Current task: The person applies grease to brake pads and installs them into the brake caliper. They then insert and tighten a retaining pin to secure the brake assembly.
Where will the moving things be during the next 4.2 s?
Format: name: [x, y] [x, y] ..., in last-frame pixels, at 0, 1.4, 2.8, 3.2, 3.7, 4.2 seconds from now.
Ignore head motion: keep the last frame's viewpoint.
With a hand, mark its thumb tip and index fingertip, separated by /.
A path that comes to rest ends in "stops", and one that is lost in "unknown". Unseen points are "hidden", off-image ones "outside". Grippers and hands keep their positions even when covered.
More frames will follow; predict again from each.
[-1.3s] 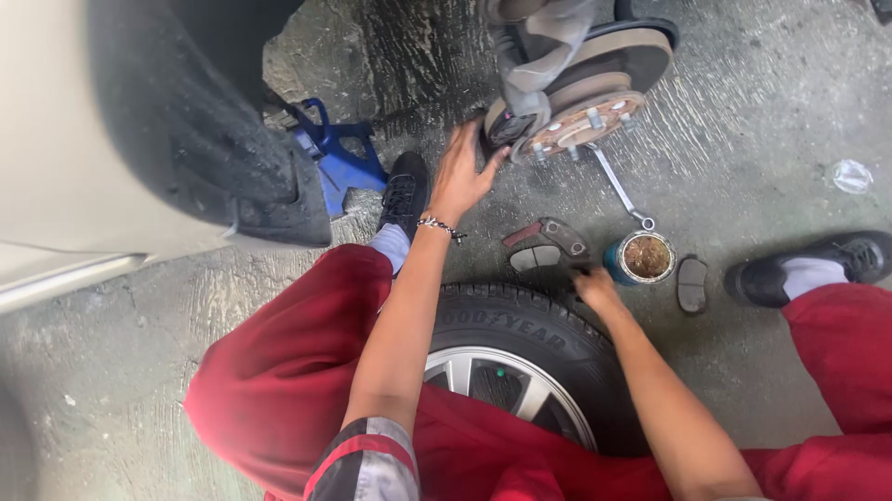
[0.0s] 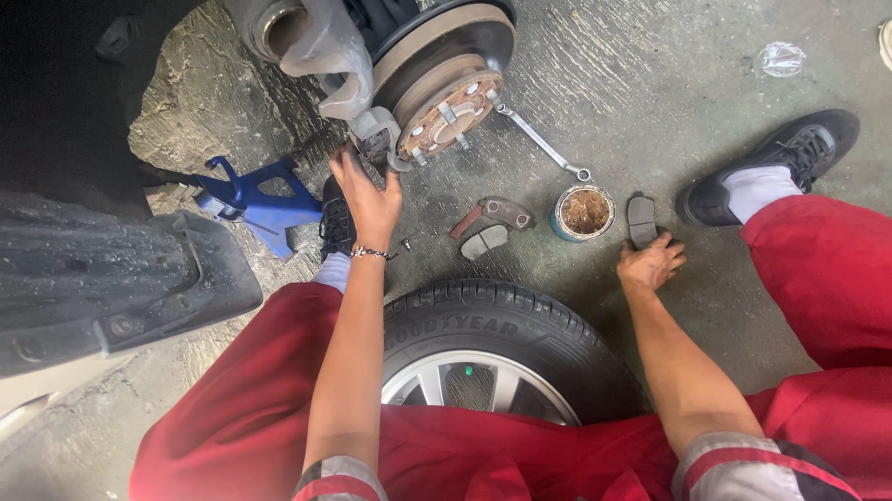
light gray brake pad: [484, 242] [489, 244] [479, 219] stops
left hand: [394, 163]/[348, 140] [482, 251]/[463, 219] [477, 231]/[472, 233] [463, 221]/[462, 236] [467, 217]/[479, 226] [471, 217]/[485, 227]
right hand: [624, 246]/[671, 232] [672, 243]/[635, 241] [665, 238]/[653, 241] [667, 235]/[642, 241] [639, 217]/[634, 226] [625, 228]/[632, 227]

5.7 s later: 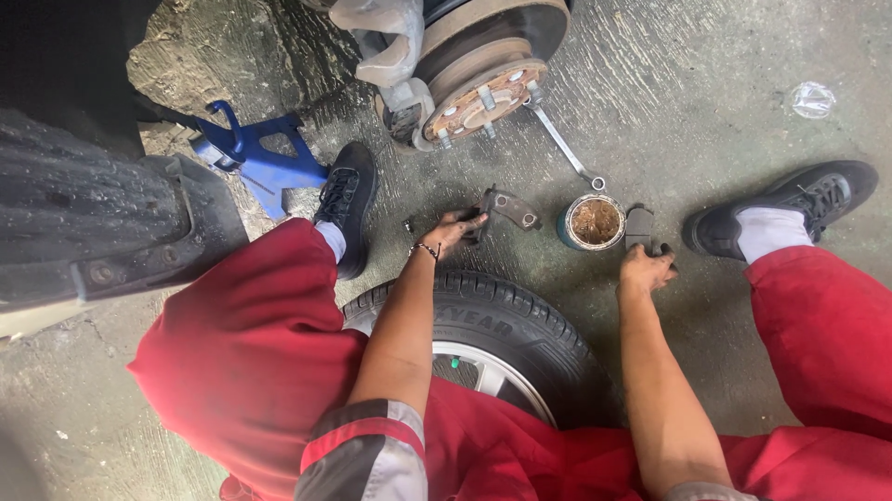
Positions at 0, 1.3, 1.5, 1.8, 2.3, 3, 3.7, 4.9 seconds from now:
light gray brake pad: [472, 225] [461, 204] [460, 204] [461, 204] [464, 203] [466, 203] [470, 205] [536, 278]
left hand: [484, 218]/[488, 213] [473, 212]/[435, 196] [476, 215]/[445, 201] [476, 214]/[450, 201] [481, 217]/[470, 221] [483, 214]/[464, 202] [487, 207]/[470, 203] [514, 249]/[534, 251]
right hand: [636, 248]/[671, 251] [618, 208]/[617, 211] [588, 222]/[592, 228] [582, 224]/[589, 234] [580, 226]/[591, 240] [580, 225]/[588, 236] [584, 228]/[588, 243] [541, 230]/[543, 244]

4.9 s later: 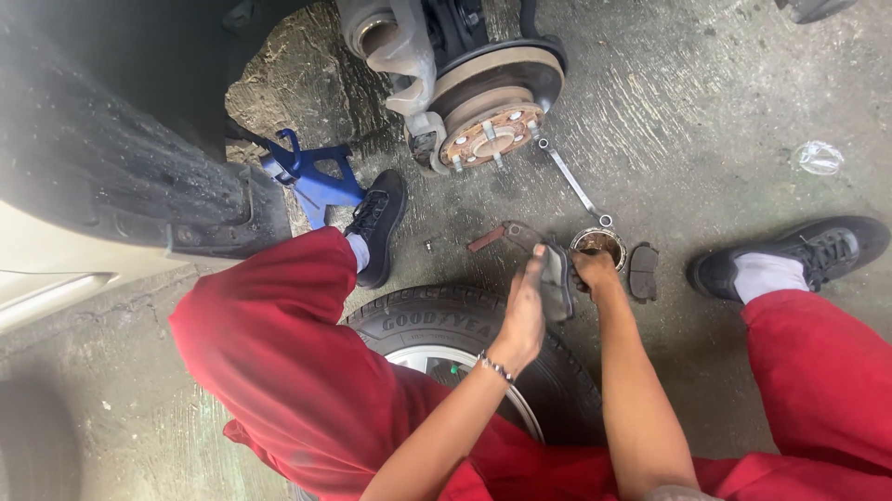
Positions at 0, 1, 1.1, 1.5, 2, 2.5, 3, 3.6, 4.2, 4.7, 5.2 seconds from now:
light gray brake pad: [555, 283] [545, 290] [544, 291] [543, 293] [545, 294] [545, 296] [543, 293] [544, 298] [557, 313] [554, 310] [543, 291]
left hand: [536, 252]/[556, 258] [541, 281]/[551, 289] [539, 283]/[550, 292] [540, 286]/[546, 295] [543, 289]/[549, 296] [547, 291]/[547, 293] [546, 289]/[545, 294] [549, 292]/[546, 298] [577, 324]/[553, 299] [569, 323]/[549, 291] [556, 308]/[534, 274]
right hand: [570, 251]/[572, 265] [551, 315]/[579, 270] [548, 316]/[574, 273] [548, 316]/[578, 277] [553, 320]/[579, 279] [554, 324]/[575, 279] [556, 322]/[581, 282] [551, 326]/[565, 273] [572, 345]/[596, 293] [576, 341]/[590, 295] [549, 325]/[565, 260]

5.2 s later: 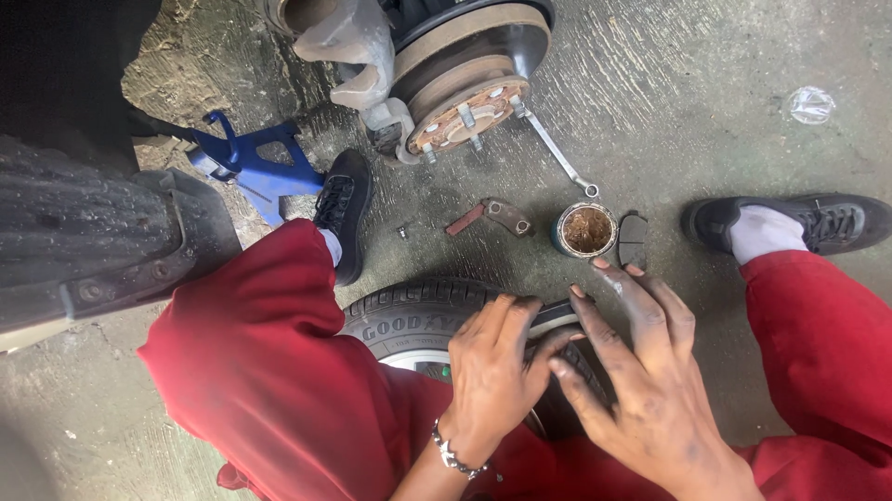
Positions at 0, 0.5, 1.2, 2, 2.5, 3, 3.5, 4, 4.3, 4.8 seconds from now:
light gray brake pad: [549, 323] [551, 323] [549, 320] [566, 331] [559, 329] [565, 333] [572, 333] [543, 317] [541, 316] [558, 331]
left hand: [566, 341]/[537, 304] [567, 334]/[531, 305] [574, 330]/[537, 305] [569, 354]/[551, 318] [575, 346]/[543, 316] [583, 353]/[552, 320] [588, 355]/[557, 322] [566, 329]/[529, 302] [565, 325]/[532, 304] [576, 350]/[541, 317]
right hand: [562, 368]/[579, 296] [569, 363]/[596, 309] [582, 351]/[610, 308] [577, 350]/[596, 307] [576, 351]/[592, 304] [586, 356]/[597, 306] [615, 342]/[629, 299] [561, 359]/[581, 302] [563, 364]/[579, 305] [576, 357]/[595, 301]

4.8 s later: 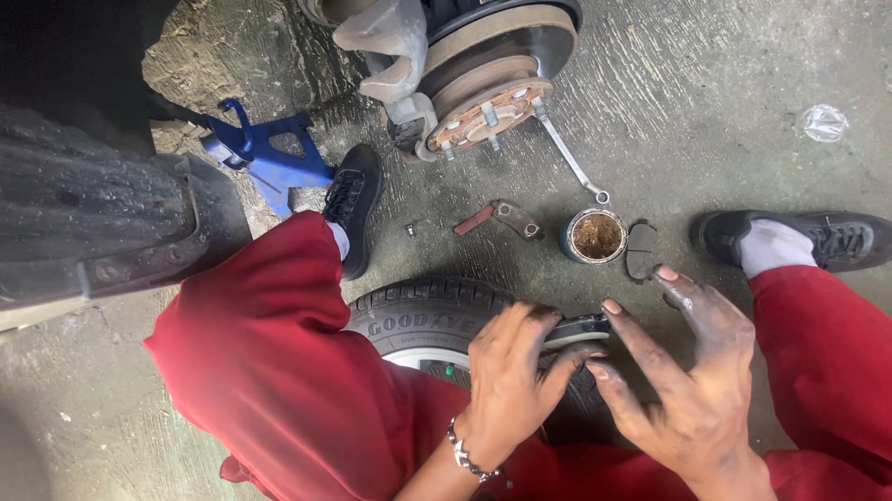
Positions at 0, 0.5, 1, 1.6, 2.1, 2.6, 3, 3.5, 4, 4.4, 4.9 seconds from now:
light gray brake pad: [571, 334] [569, 333] [550, 316] [537, 307] [542, 304] [510, 293] [517, 299] [518, 299] [520, 300] [521, 305] [515, 306]
left hand: [588, 354]/[555, 319] [586, 351]/[560, 317] [558, 311]/[549, 314] [511, 290]/[533, 277] [515, 290]/[538, 282] [487, 281]/[506, 279] [494, 287]/[509, 280] [494, 288]/[509, 281] [495, 289]/[510, 282] [493, 295]/[510, 286] [488, 297]/[504, 279]
right hand: [591, 361]/[614, 306] [593, 373]/[604, 315] [601, 354]/[602, 310] [577, 361]/[594, 317] [583, 358]/[594, 322] [615, 264]/[635, 238] [573, 272]/[586, 251] [563, 270]/[574, 255] [568, 277]/[590, 253] [604, 236]/[609, 225] [623, 363]/[571, 289]

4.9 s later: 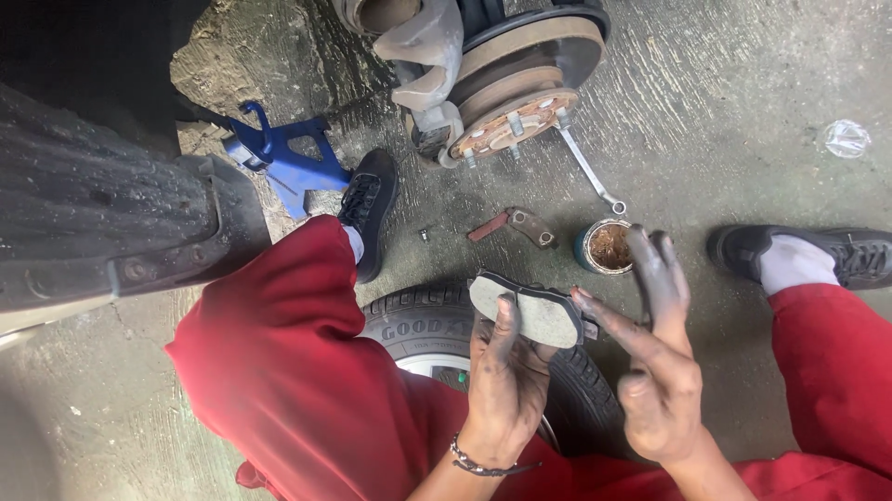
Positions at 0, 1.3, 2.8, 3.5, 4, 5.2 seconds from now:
light gray brake pad: [528, 312] [579, 327] [570, 349] [562, 340] [581, 360] [549, 323]
left hand: [501, 302]/[517, 284] [553, 330]/[574, 305] [589, 366]/[539, 359] [544, 353]/[524, 326] [550, 346]/[567, 310] [520, 315]/[550, 298]
right hand: [643, 375]/[587, 298] [642, 323]/[660, 296] [616, 348]/[610, 312] [647, 360]/[647, 315] [631, 413]/[678, 360] [588, 278]/[617, 256]

